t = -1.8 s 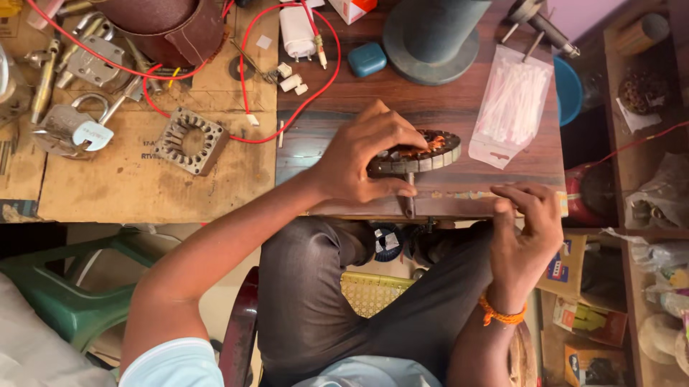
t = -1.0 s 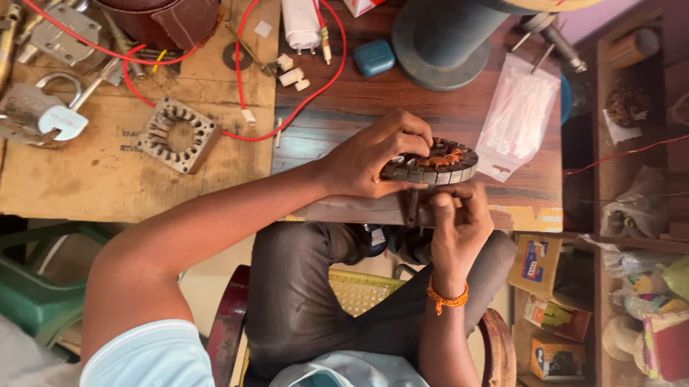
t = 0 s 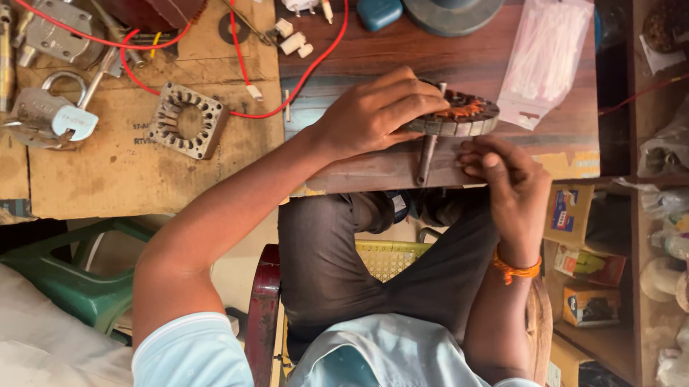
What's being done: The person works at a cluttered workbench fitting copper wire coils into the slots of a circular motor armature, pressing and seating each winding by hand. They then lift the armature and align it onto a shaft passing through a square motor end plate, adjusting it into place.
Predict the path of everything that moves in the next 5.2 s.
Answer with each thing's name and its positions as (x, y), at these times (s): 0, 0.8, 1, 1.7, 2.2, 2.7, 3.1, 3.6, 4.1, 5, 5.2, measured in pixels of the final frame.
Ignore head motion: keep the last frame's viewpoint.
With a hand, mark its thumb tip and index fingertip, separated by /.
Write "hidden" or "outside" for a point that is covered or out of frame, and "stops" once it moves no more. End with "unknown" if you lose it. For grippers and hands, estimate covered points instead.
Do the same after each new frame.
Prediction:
round motor armature with copper windings and shaft: (448, 114) (439, 117) (440, 115) (449, 110) (443, 102) (447, 109) (439, 111) (440, 110) (438, 106) (435, 107) (441, 107)
left hand: (417, 140)/(442, 105) (416, 142)/(437, 108) (421, 134)/(438, 104) (451, 85)/(457, 63) (427, 101)/(439, 94) (436, 136)/(450, 100) (436, 137)/(441, 102) (447, 81)/(436, 46) (420, 105)/(434, 96) (415, 155)/(441, 91) (434, 141)/(467, 97)
right hand: (483, 151)/(476, 140) (477, 181)/(479, 174) (485, 115)/(483, 108) (467, 46)/(482, 37) (420, 146)/(433, 142) (475, 159)/(479, 150) (473, 110)/(483, 106) (452, 52)/(460, 42) (461, 119)/(472, 105) (437, 171)/(429, 165) (461, 174)/(455, 166)

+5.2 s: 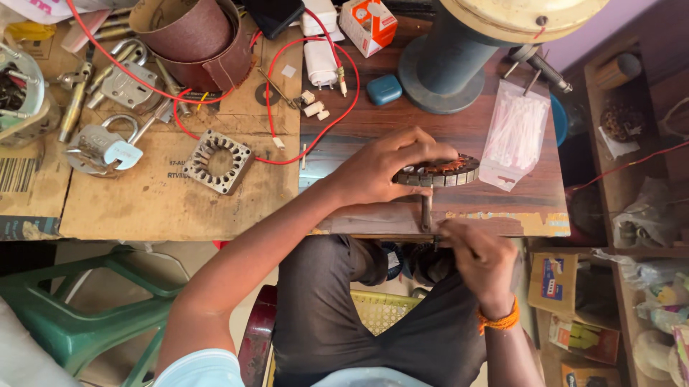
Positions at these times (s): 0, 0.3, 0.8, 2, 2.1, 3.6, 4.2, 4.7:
round motor armature with copper windings and shaft: (435, 171) (432, 171) (409, 167) (413, 170) stops
left hand: (429, 199)/(456, 164) (417, 192)/(450, 168) (396, 189)/(422, 166) (404, 190)/(414, 160) (407, 188)/(413, 163) (421, 192)/(414, 163) (414, 188)/(418, 165) (421, 157)/(416, 125)
right hand: (452, 230)/(447, 222) (500, 217)/(500, 206) (486, 210)/(483, 210) (443, 220)/(441, 212) (446, 221)/(443, 216) (463, 218)/(459, 210) (445, 161)/(445, 152) (425, 132)/(427, 127)

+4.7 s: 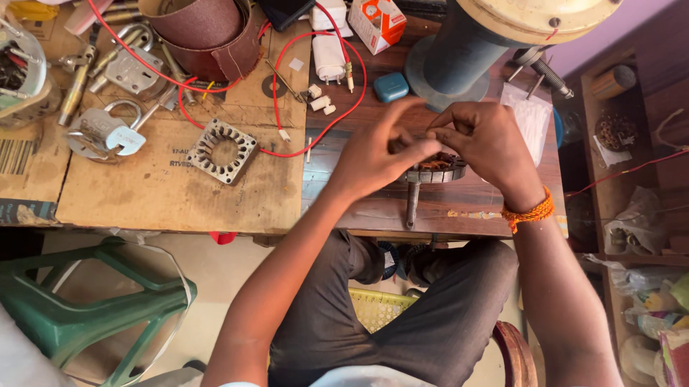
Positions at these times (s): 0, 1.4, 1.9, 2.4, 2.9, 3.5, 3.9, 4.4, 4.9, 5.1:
left hand: (427, 156)/(423, 125) (417, 184)/(425, 156) (432, 162)/(419, 145) (418, 163)/(425, 155) (419, 170)/(426, 156) (423, 186)/(425, 158) (421, 184)/(423, 161) (437, 147)/(436, 130) (418, 162)/(427, 157) (417, 162)/(425, 155)
right hand: (432, 131)/(434, 126) (472, 183)/(475, 181) (440, 127)/(446, 121) (430, 183)/(438, 175) (418, 206)/(414, 200) (477, 188)/(483, 185) (451, 132)/(458, 127) (438, 128)/(444, 120) (433, 189)/(436, 178) (429, 186)/(433, 180)

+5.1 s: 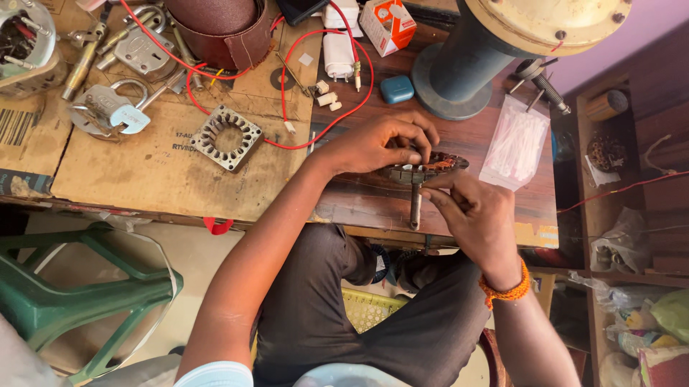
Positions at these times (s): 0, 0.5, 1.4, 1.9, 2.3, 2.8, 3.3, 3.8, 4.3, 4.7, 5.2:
left hand: (417, 165)/(425, 158) (423, 187)/(428, 159) (418, 186)/(427, 161) (430, 149)/(420, 131) (421, 162)/(428, 157) (424, 173)/(426, 158) (426, 188)/(433, 162) (422, 180)/(430, 162) (441, 158)/(424, 115) (421, 164)/(429, 158) (434, 191)/(429, 156)
right hand: (427, 188)/(432, 183) (416, 219)/(415, 212) (465, 149)/(472, 148) (435, 123)/(444, 117) (446, 154)/(451, 145) (419, 214)/(418, 210) (470, 198)/(474, 193) (455, 150)/(459, 143) (436, 126)/(440, 120) (432, 181)/(439, 172) (420, 220)/(418, 212)

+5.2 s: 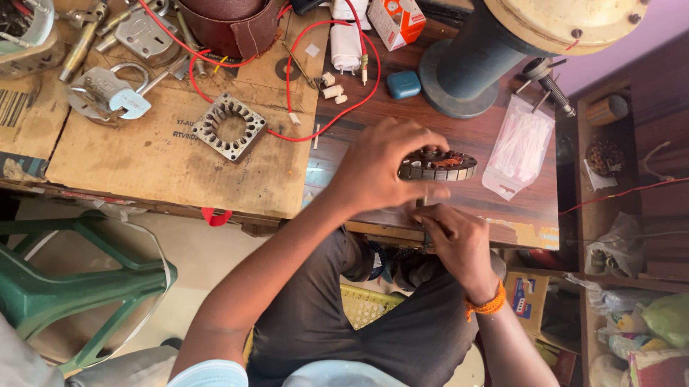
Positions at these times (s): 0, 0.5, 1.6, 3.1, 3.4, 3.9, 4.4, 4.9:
round motor armature with copper windings and shaft: (433, 166) (430, 165) (426, 169) (431, 167) (428, 166) (402, 173) (427, 168) (431, 170)
left hand: (439, 189)/(435, 153) (426, 187)/(441, 161) (427, 162)/(435, 155) (416, 184)/(426, 162) (419, 183)/(423, 159) (414, 161)/(414, 146) (423, 164)/(429, 153) (425, 191)/(434, 160)
right hand: (422, 218)/(420, 210) (484, 197)/(489, 195) (444, 169)/(449, 161) (475, 189)/(479, 187) (463, 139)/(468, 136) (423, 134)/(439, 125) (423, 199)/(431, 191) (446, 225)/(447, 221)

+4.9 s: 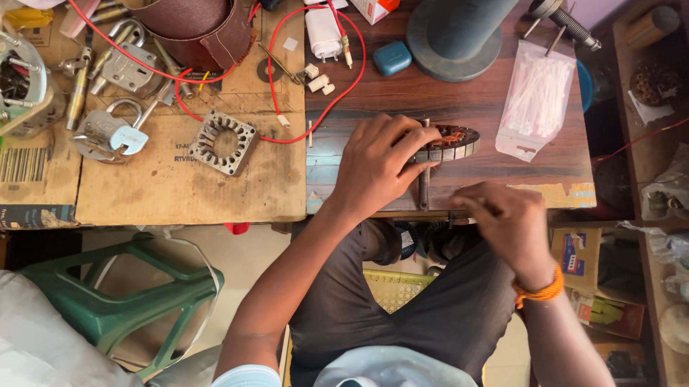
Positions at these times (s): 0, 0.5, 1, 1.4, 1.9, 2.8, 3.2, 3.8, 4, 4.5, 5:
round motor armature with copper windings and shaft: (434, 144) (430, 144) (428, 144) (428, 145) (419, 141) (432, 141) (431, 141) (428, 141) (426, 145) (431, 142) (434, 141)
left hand: (432, 166)/(435, 133) (421, 163)/(426, 138) (429, 134)/(418, 115) (427, 132)/(429, 127) (406, 139)/(411, 133) (422, 161)/(421, 137) (418, 160)/(417, 139) (432, 115)/(426, 100) (423, 130)/(429, 125) (428, 151)/(432, 130) (428, 161)/(431, 133)
right hand: (463, 197)/(463, 192) (470, 130)/(474, 125) (427, 90)/(435, 84) (436, 117)/(446, 109) (413, 205)/(410, 194) (489, 150)/(497, 149) (454, 64)/(463, 60) (436, 75)/(442, 71) (438, 136)/(451, 132) (431, 198)/(423, 197) (476, 165)/(477, 159)

